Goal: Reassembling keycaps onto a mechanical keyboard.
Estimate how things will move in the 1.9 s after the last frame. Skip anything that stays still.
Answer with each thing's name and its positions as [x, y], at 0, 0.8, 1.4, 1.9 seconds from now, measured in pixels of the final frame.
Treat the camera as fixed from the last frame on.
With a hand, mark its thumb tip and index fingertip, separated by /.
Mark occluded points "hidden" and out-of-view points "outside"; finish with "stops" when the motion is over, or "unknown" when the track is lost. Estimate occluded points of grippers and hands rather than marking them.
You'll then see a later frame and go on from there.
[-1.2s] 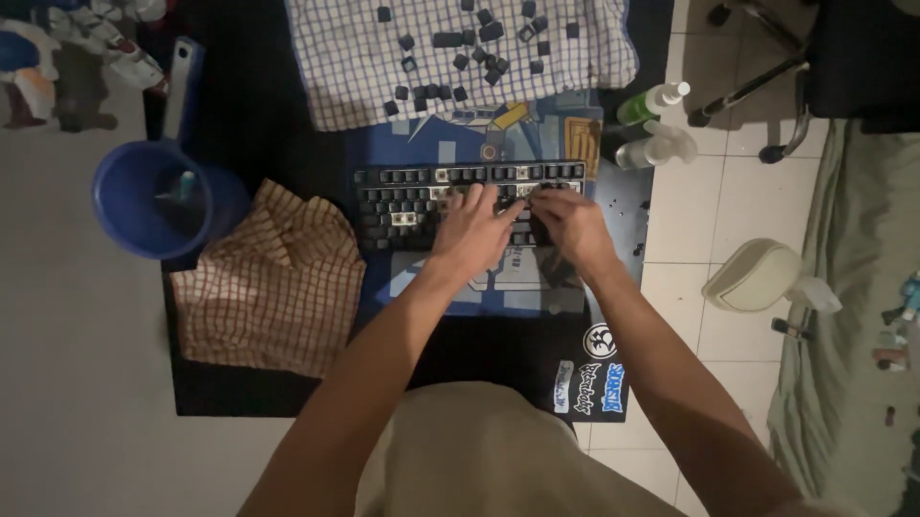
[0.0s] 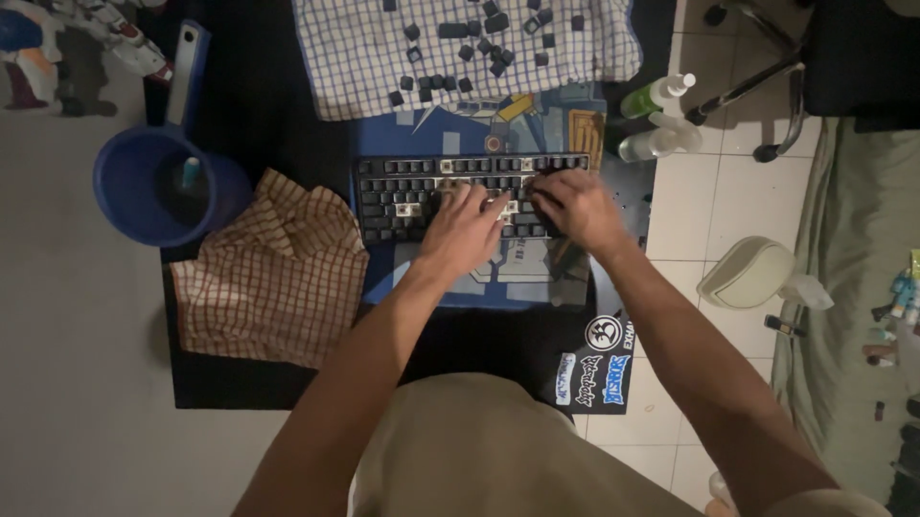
left hand: [501, 225]/[505, 195] [497, 223]/[501, 195] [494, 224]/[496, 195] [521, 226]/[530, 188]
right hand: [538, 198]/[538, 184] [551, 206]/[537, 196] [566, 212]/[543, 197] [565, 222]/[546, 196]

